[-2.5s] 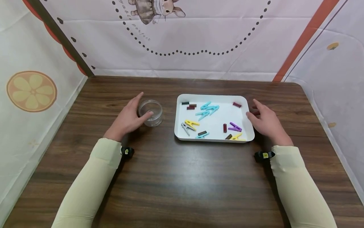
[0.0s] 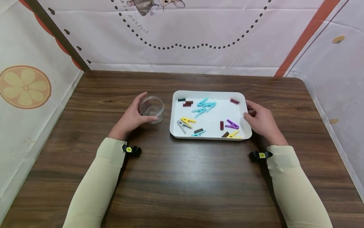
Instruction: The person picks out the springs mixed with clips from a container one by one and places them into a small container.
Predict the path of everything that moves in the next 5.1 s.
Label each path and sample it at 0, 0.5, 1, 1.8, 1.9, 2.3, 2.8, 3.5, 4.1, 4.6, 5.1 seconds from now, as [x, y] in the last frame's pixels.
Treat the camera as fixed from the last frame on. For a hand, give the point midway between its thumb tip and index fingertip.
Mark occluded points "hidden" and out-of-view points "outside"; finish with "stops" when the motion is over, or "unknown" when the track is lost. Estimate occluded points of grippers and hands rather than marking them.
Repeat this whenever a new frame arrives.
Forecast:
right hand: [244, 106] [243, 107] [243, 107] [242, 107] [240, 108] [231, 114] [225, 119] [221, 126] [219, 126] stops

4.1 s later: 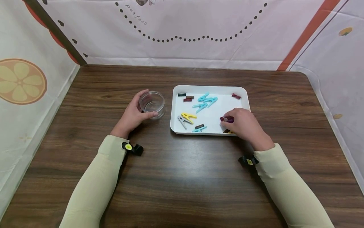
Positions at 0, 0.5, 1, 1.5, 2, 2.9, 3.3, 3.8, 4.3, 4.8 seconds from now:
red spring: [223, 119] [222, 118] [222, 116] [221, 113] [217, 109] [206, 104] [200, 103] [192, 103] [185, 103] [177, 103]
right hand: [221, 122] [220, 121] [220, 120] [219, 116] [215, 112] [204, 106] [197, 106] [190, 105] [182, 105] [174, 105]

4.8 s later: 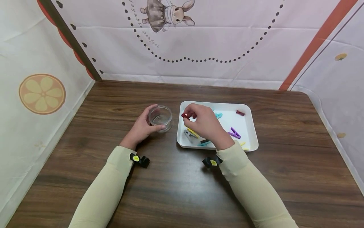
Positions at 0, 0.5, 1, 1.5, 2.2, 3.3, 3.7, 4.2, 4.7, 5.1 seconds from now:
red spring: [185, 115] [177, 115] [172, 114] [168, 116] [159, 119] stops
right hand: [182, 118] [174, 117] [168, 117] [165, 118] [168, 118] [182, 121] [187, 123] [193, 125] [197, 129] [200, 131]

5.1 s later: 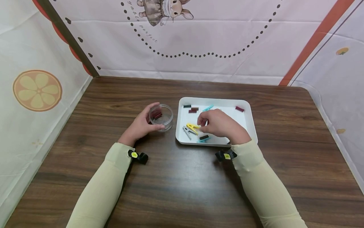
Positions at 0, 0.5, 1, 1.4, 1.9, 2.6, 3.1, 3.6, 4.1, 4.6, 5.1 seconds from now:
brown spring: [204, 137] [204, 137] [204, 137] [202, 138] [202, 137] [204, 136] [206, 135] [205, 132] [202, 125] [199, 120] [194, 116]
right hand: [199, 128] [201, 131] [200, 135] [200, 138] [200, 139] [202, 136] [204, 135] [204, 133] [200, 127] [197, 122] [192, 118]

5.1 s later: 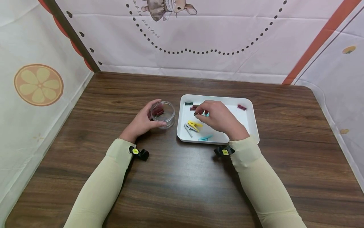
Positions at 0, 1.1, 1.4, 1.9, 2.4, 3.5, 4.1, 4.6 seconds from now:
brown spring: [196, 114] [183, 104] [183, 103] [176, 103] [173, 107] [161, 111] stops
right hand: [194, 116] [181, 107] [180, 105] [174, 105] [169, 109] [169, 110] [173, 108] [182, 103]

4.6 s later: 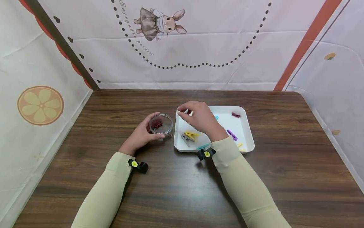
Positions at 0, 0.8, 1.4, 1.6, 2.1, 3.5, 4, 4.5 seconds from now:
right hand: [176, 113] [184, 108] [190, 106] [192, 105] [196, 104] [208, 103] [211, 103] [215, 103]

